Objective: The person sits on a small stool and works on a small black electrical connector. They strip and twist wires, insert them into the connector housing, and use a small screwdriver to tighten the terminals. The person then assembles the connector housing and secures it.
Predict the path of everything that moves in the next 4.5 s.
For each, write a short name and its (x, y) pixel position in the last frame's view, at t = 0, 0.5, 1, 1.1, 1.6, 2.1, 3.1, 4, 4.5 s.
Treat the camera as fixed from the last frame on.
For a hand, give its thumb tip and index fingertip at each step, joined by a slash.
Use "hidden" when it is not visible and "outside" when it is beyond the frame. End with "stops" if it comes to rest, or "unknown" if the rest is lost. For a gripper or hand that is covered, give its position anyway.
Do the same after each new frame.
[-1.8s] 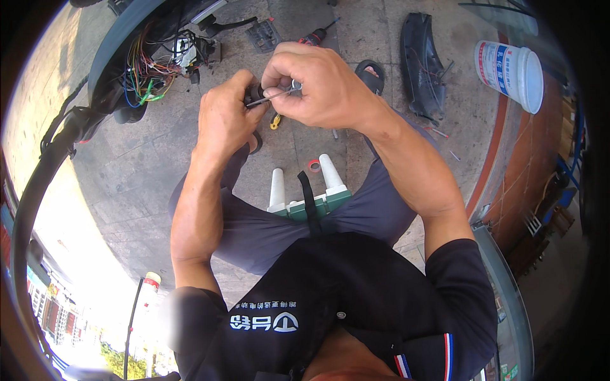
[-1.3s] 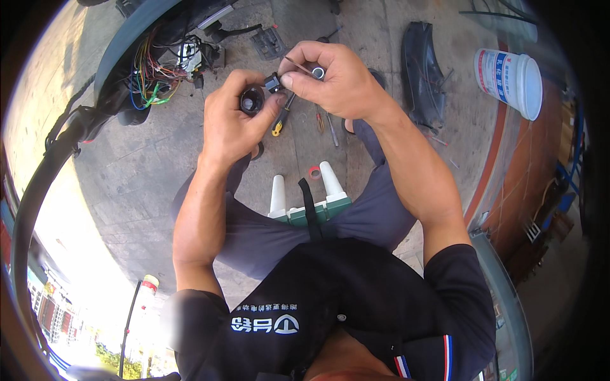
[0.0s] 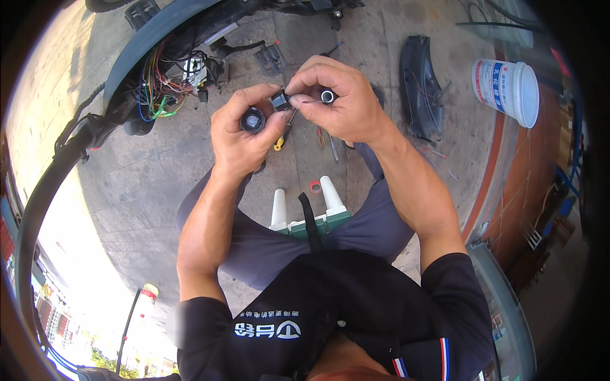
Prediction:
black cylindrical connector housing: (253, 120) (253, 130) (255, 135) (255, 136) (261, 130) (267, 117) (266, 124) stops
small black round connector insert: (280, 100) (279, 107) (280, 113) (280, 114) (284, 106) (291, 95) (289, 102) stops
small metal socket driver with thin crossbar: (325, 97) (324, 106) (326, 110) (326, 111) (326, 100) (337, 71) (336, 74) (337, 80) (340, 72)
left hand: (287, 115)/(276, 88) (283, 120)/(269, 94) (283, 125)/(271, 103) (283, 124)/(269, 102) (289, 119)/(273, 102) (291, 106)/(277, 89) stops
right hand: (297, 103)/(294, 93) (295, 109)/(292, 99) (295, 113)/(292, 104) (294, 114)/(291, 105) (293, 105)/(288, 95) (302, 90)/(290, 86) (303, 98)/(287, 92) stops

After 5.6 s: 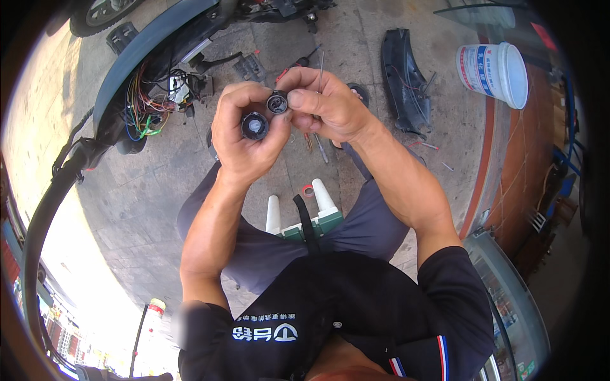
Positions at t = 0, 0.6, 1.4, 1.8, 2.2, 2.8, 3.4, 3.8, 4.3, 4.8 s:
black cylindrical connector housing: (254, 126) (259, 118) (247, 111) (244, 108) (229, 110) (233, 110) (232, 110) (234, 111) (238, 112) (240, 115)
small black round connector insert: (277, 102) (289, 93) (270, 94) (263, 96) (257, 91) (260, 87) (257, 91) (257, 92) (271, 84) (267, 89)
small metal socket driver with thin crossbar: (320, 74) (335, 70) (313, 84) (307, 92) (296, 95) (300, 96) (297, 98) (299, 91) (309, 64) (303, 65)
left hand: (283, 112)/(265, 93) (289, 114)/(268, 89) (262, 119)/(252, 92) (255, 114)/(246, 88) (244, 114)/(234, 90) (250, 114)/(240, 90) (250, 117)/(241, 93) (252, 117)/(243, 95) (254, 122)/(247, 98) (256, 122)/(248, 100)
right hand: (292, 97)/(278, 94) (302, 90)/(290, 82) (282, 98)/(273, 84) (275, 103)/(269, 88) (265, 104)/(258, 78) (266, 98)/(260, 74) (265, 105)/(257, 78) (266, 100)/(256, 77) (291, 81)/(262, 74) (284, 85)/(257, 77)

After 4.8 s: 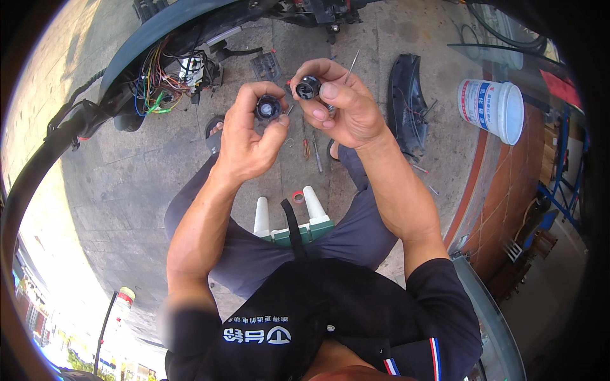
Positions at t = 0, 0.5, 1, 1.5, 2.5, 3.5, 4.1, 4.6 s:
black cylindrical connector housing: (268, 109) (272, 108) (273, 107) (272, 107) (268, 109) (271, 108) (235, 113) (266, 99)
small black round connector insert: (308, 89) (296, 94) (288, 98) (311, 90) (309, 93) (293, 86) hidden hidden
small metal socket driver with thin crossbar: (348, 74) (340, 78) (329, 99) (349, 73) (347, 73) (336, 94) (337, 104) (343, 67)
left hand: (283, 119)/(280, 95) (282, 115)/(277, 91) (281, 116)/(274, 89) (281, 113)/(275, 91) (281, 118)/(275, 94) (279, 117)/(272, 93) (254, 119)/(243, 98) (290, 105)/(278, 84)
right hand: (327, 88)/(298, 75) (310, 96)/(289, 82) (297, 103)/(286, 86) (332, 85)/(297, 82) (333, 90)/(295, 81) (302, 96)/(297, 77) (334, 107)/(341, 101) (333, 67)/(331, 66)

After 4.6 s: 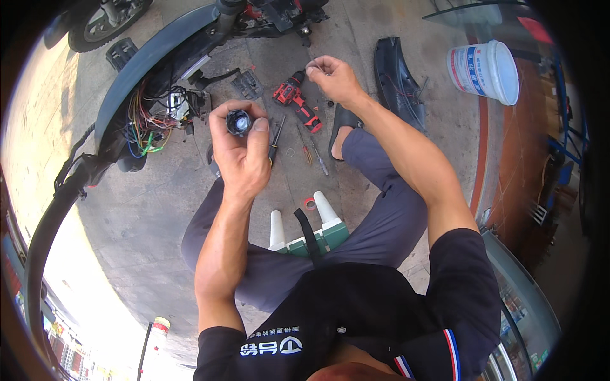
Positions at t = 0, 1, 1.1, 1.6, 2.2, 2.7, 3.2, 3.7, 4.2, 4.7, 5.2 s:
black cylindrical connector housing: (238, 122) (286, 158) (288, 160) (287, 158) (298, 148) (300, 154) (290, 151) (290, 151) (284, 150) (283, 151) (281, 154)
small metal socket driver with thin crossbar: (318, 68) hidden hidden (326, 129) (332, 120) (333, 118) (324, 118) stops
left hand: (262, 121)/(246, 105) (317, 152)/(299, 137) (318, 156)/(303, 141) (321, 162)/(299, 133) (318, 149)/(302, 117) (317, 158)/(306, 126) (311, 154)/(295, 123) (306, 152)/(293, 123) (309, 156)/(294, 123) stops
right hand: (308, 70)/(307, 70) (294, 146)/(295, 135) (297, 153)/(296, 143) (291, 136)/(288, 125) (301, 131)/(288, 113) (306, 136)/(292, 118) (293, 134)/(280, 115) stops

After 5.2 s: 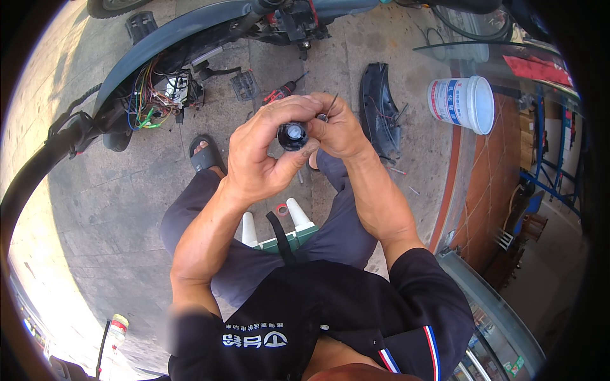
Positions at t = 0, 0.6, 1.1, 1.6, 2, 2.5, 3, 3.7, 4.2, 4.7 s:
black cylindrical connector housing: (293, 135) (292, 131) (288, 131) (289, 132) (293, 128) (293, 118) (288, 116) (279, 118) (280, 124) (283, 127)
small metal socket driver with thin crossbar: (325, 115) (327, 115) (325, 115) (317, 111) (316, 107) (308, 97) (301, 98) (302, 90) (300, 86) (300, 83)
left hand: (316, 144)/(308, 111) (314, 143)/(308, 107) (311, 138)/(307, 108) (309, 137)/(304, 110) (308, 131)/(305, 105) (306, 124)/(302, 96) (301, 121)/(296, 95) (298, 126)/(292, 95) (293, 127)/(291, 99) (301, 130)/(294, 102)
right hand: (298, 126)/(291, 109) (297, 125)/(292, 110) (302, 128)/(288, 109) (301, 123)/(282, 99) (297, 110)/(288, 102) (289, 109)/(279, 101) (290, 120)/(276, 104) (284, 98)/(269, 99) (287, 95)/(277, 105) (284, 93)/(276, 100)

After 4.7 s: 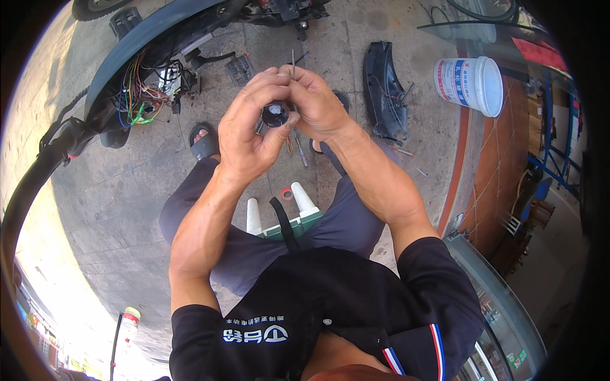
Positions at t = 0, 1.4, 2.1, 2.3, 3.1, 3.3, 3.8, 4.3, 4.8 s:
black cylindrical connector housing: (275, 113) (204, 93) (241, 93) (235, 93) (250, 101) (262, 106) (265, 102) stops
small metal socket driver with thin crossbar: (294, 65) (241, 71) (270, 71) (265, 70) (280, 74) (289, 72) (289, 76) (291, 67) (293, 68)
left hand: (296, 116)/(286, 86) (179, 95)/(209, 72) (256, 100)/(252, 76) (246, 96)/(243, 75) (272, 101)/(265, 84) (285, 103)/(276, 86) stops
right hand: (276, 77)/(268, 85) (231, 90)/(218, 102) (254, 81)/(245, 93) (247, 77)/(237, 89) (262, 79)/(244, 92) (269, 82)/(248, 84) (274, 80)/(248, 86) (277, 84)/(247, 84) (278, 84)/(247, 81)

